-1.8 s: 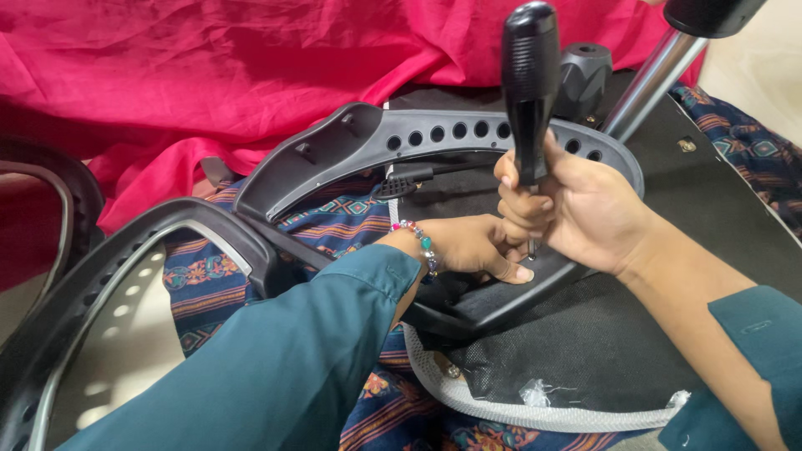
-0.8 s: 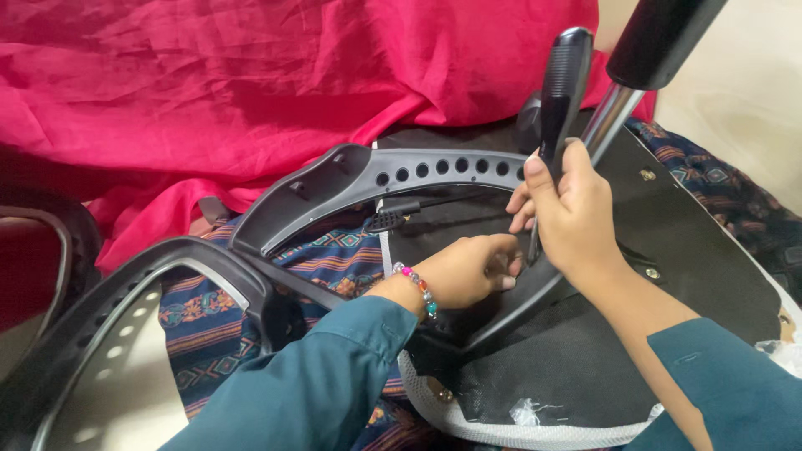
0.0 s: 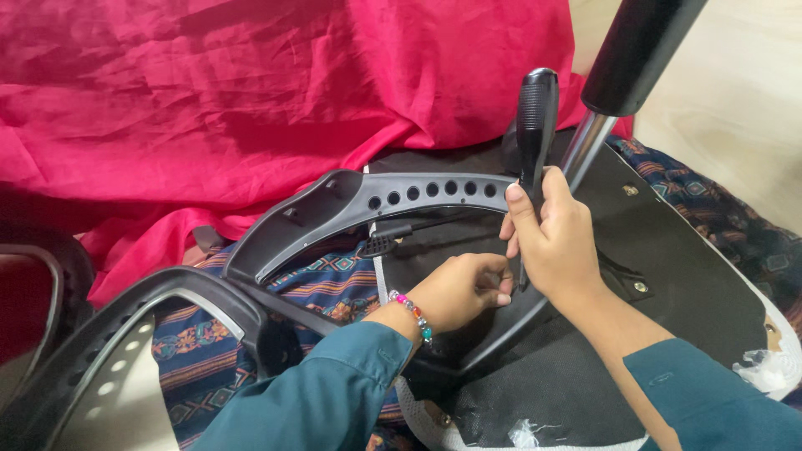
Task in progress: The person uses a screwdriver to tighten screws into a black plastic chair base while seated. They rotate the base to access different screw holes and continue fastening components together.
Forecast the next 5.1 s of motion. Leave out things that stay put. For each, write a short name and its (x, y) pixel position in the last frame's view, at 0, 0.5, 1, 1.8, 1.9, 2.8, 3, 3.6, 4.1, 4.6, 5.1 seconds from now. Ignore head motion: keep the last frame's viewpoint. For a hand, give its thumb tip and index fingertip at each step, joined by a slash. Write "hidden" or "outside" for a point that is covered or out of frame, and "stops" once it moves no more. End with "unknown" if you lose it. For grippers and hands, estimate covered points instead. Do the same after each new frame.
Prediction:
black-handled screwdriver: (531, 173) (557, 155) (590, 192) (538, 214) (532, 214) (497, 208) (483, 206) (469, 231) (472, 215) (476, 215) (440, 228)
left hand: (507, 302)/(501, 293) (514, 323)/(509, 297) (512, 324)/(504, 307) (514, 322)/(493, 309) (514, 322)/(494, 310) (510, 322)/(488, 308) (512, 323)/(491, 309) (512, 324)/(483, 308) (516, 326)/(493, 311) (516, 327)/(488, 312) (511, 321)/(490, 308)
right hand: (511, 186)/(517, 194) (539, 169)/(536, 173) (549, 243)/(547, 206) (522, 264)/(505, 237) (524, 266)/(503, 235) (484, 250)/(471, 237) (485, 243)/(478, 233) (488, 276)/(462, 266) (492, 215)/(466, 246) (501, 220)/(469, 255) (470, 224)/(447, 257)

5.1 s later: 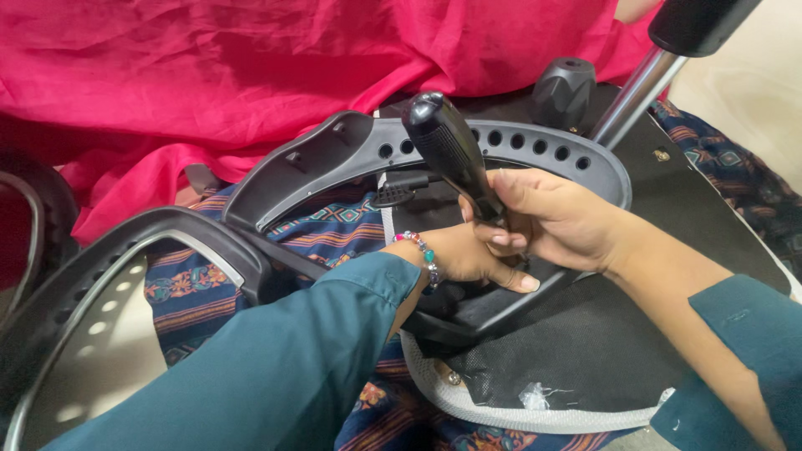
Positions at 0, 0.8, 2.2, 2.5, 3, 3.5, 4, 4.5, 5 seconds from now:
black-handled screwdriver: (469, 178) (480, 163) (482, 163) (539, 121) (558, 116) (561, 121) (565, 121) (565, 123) (547, 137)
left hand: (531, 286)/(508, 273) (535, 290)/(514, 273) (531, 290)/(515, 272) (525, 288)/(516, 271) (526, 270)/(518, 254) (528, 266)/(520, 253) (530, 265)/(524, 254) (531, 265)/(527, 254) (517, 268)/(518, 261)
right hand: (503, 174)/(473, 211) (516, 143)/(477, 208) (512, 160)/(480, 199) (566, 112)/(523, 150) (586, 108)/(536, 139) (588, 109)/(539, 138) (591, 111)/(542, 137) (592, 112)/(542, 138) (572, 126)/(526, 151)

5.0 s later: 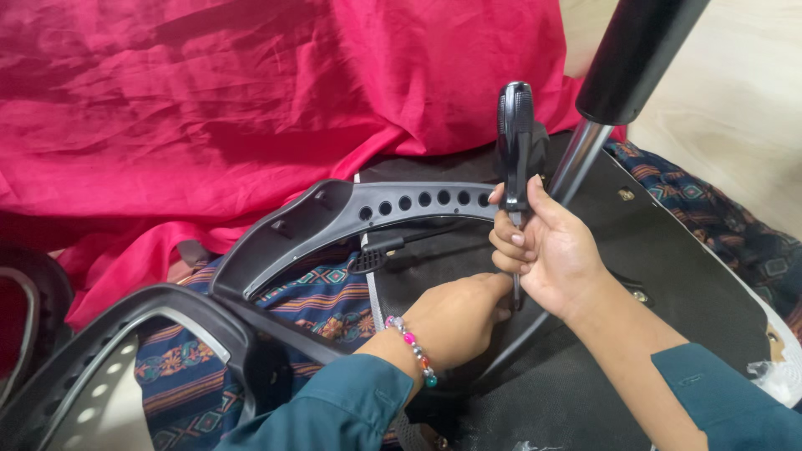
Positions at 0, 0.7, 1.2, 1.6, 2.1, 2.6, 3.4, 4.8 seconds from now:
black-handled screwdriver: (515, 188) (539, 197) (560, 205) (648, 214) (697, 215) (666, 228) (684, 224) (665, 244)
black perforated plastic armrest frame: (406, 208) (408, 208) (415, 208) (430, 203) (422, 201) (414, 200) (415, 200) (435, 203)
small silver screw: hidden hidden hidden (583, 238) hidden hidden (638, 251) hidden
left hand: (500, 314)/(501, 307) (507, 322)/(489, 318) (503, 244)/(496, 256) (583, 232)/(584, 248) (561, 232)/(558, 256) (534, 284)/(522, 292) (532, 295)/(520, 295) (305, 238)/(321, 243)

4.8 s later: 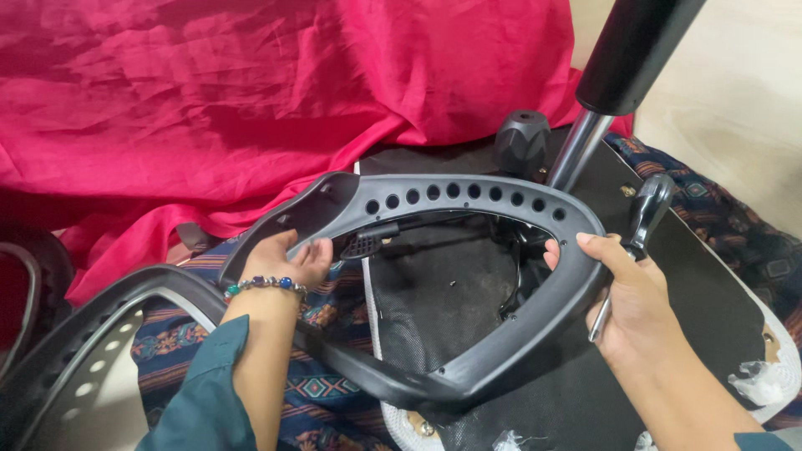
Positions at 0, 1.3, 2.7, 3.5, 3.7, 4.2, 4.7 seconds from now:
black-handled screwdriver: (634, 248) (701, 282) (715, 393) (516, 218) (493, 182) (475, 179) (488, 187)
black perforated plastic armrest frame: (414, 202) (473, 175) (527, 222) (499, 238) (473, 238) (523, 254) (528, 251)
left hand: (288, 234)/(305, 240) (232, 214)/(279, 212) (321, 249)/(346, 255) (317, 262)/(327, 274) (323, 261)/(331, 269) (337, 259)/(357, 270) (340, 259)/(351, 273)
right hand: (585, 239)/(598, 245) (680, 256)/(661, 250) (729, 297)/(706, 305) (514, 220)/(491, 241) (495, 179)/(472, 198) (458, 187)/(440, 189) (454, 195)/(444, 190)

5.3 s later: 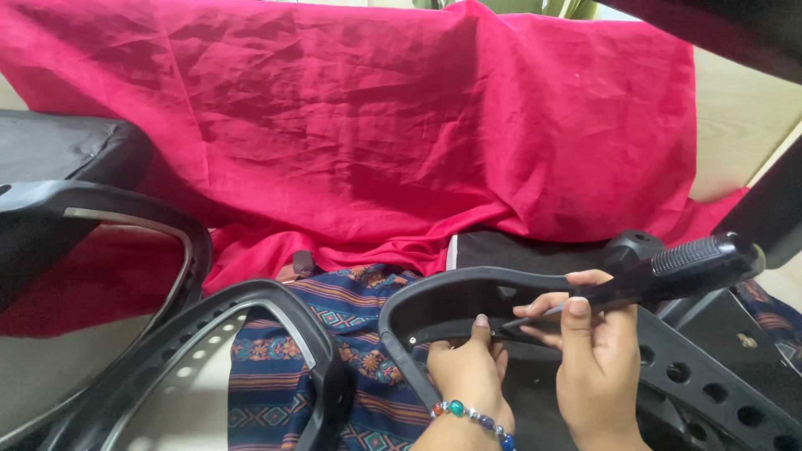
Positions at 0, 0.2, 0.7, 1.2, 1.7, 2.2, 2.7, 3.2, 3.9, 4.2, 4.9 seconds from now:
black-handled screwdriver: (627, 289) (626, 289) (587, 282) (588, 262) (559, 265) (561, 269) (569, 255) (582, 252) (531, 265) stops
black perforated plastic armrest frame: (652, 361) (652, 364) (642, 363) (644, 362) (634, 361) (627, 355) (635, 356) (635, 356) (608, 344) (610, 345) (616, 350)
left hand: (482, 318)/(475, 326) (487, 323)/(475, 329) (495, 326)/(473, 321) (492, 324)/(472, 319) (484, 323)/(474, 324) (480, 324)/(484, 328) (473, 318)/(488, 328) (460, 322)/(483, 327) (464, 321)/(489, 326) (481, 321)/(491, 329) (478, 323)/(488, 331)
right hand: (576, 299)/(573, 280) (577, 302)/(575, 279) (524, 311)/(545, 276) (528, 302)/(548, 269) (509, 305)/(518, 290) (511, 309)/(514, 305) (518, 295)/(522, 290) (522, 290)/(525, 287) (500, 305)/(500, 287) (501, 309)/(509, 269) (501, 302)/(505, 288)

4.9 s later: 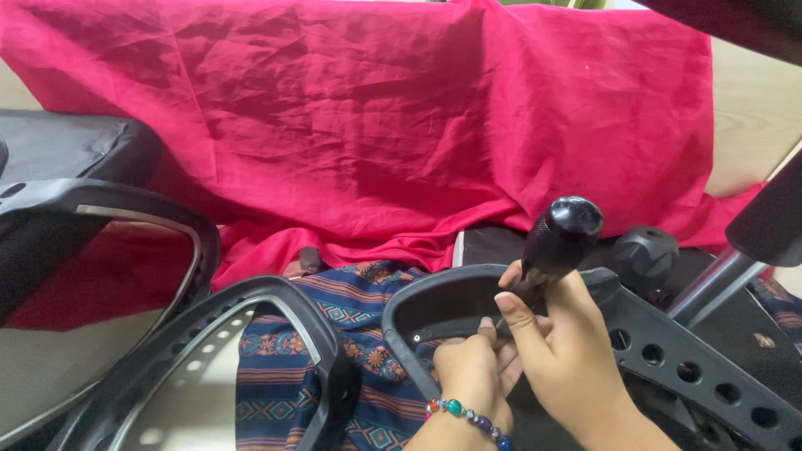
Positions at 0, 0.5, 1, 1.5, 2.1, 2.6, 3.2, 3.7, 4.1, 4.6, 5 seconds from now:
black-handled screwdriver: (541, 266) (548, 259) (571, 268) (553, 269) (570, 255) (608, 249) (583, 262) (607, 298) (572, 288) (568, 285) (578, 290)
black perforated plastic armrest frame: (627, 348) (653, 349) (671, 356) (671, 352) (511, 285) (564, 313) (528, 296) (524, 284) (501, 278) stops
left hand: (485, 320)/(495, 328) (487, 322)/(496, 328) (485, 322)/(494, 330) (485, 319)/(493, 327) (467, 315)/(489, 319) (460, 308)/(483, 318) (466, 308)/(488, 318) (465, 309)/(489, 315) (470, 308)/(490, 312) (477, 309)/(495, 313) (486, 311)/(497, 318)
right hand: (506, 300)/(510, 286) (517, 301)/(511, 265) (534, 298)/(530, 277) (510, 299)/(518, 287) (536, 286)/(545, 239) (559, 270)/(566, 238) (548, 293)/(552, 258) (558, 321)/(566, 284) (529, 313)/(539, 286) (521, 305)/(531, 291) (521, 313)/(539, 290)

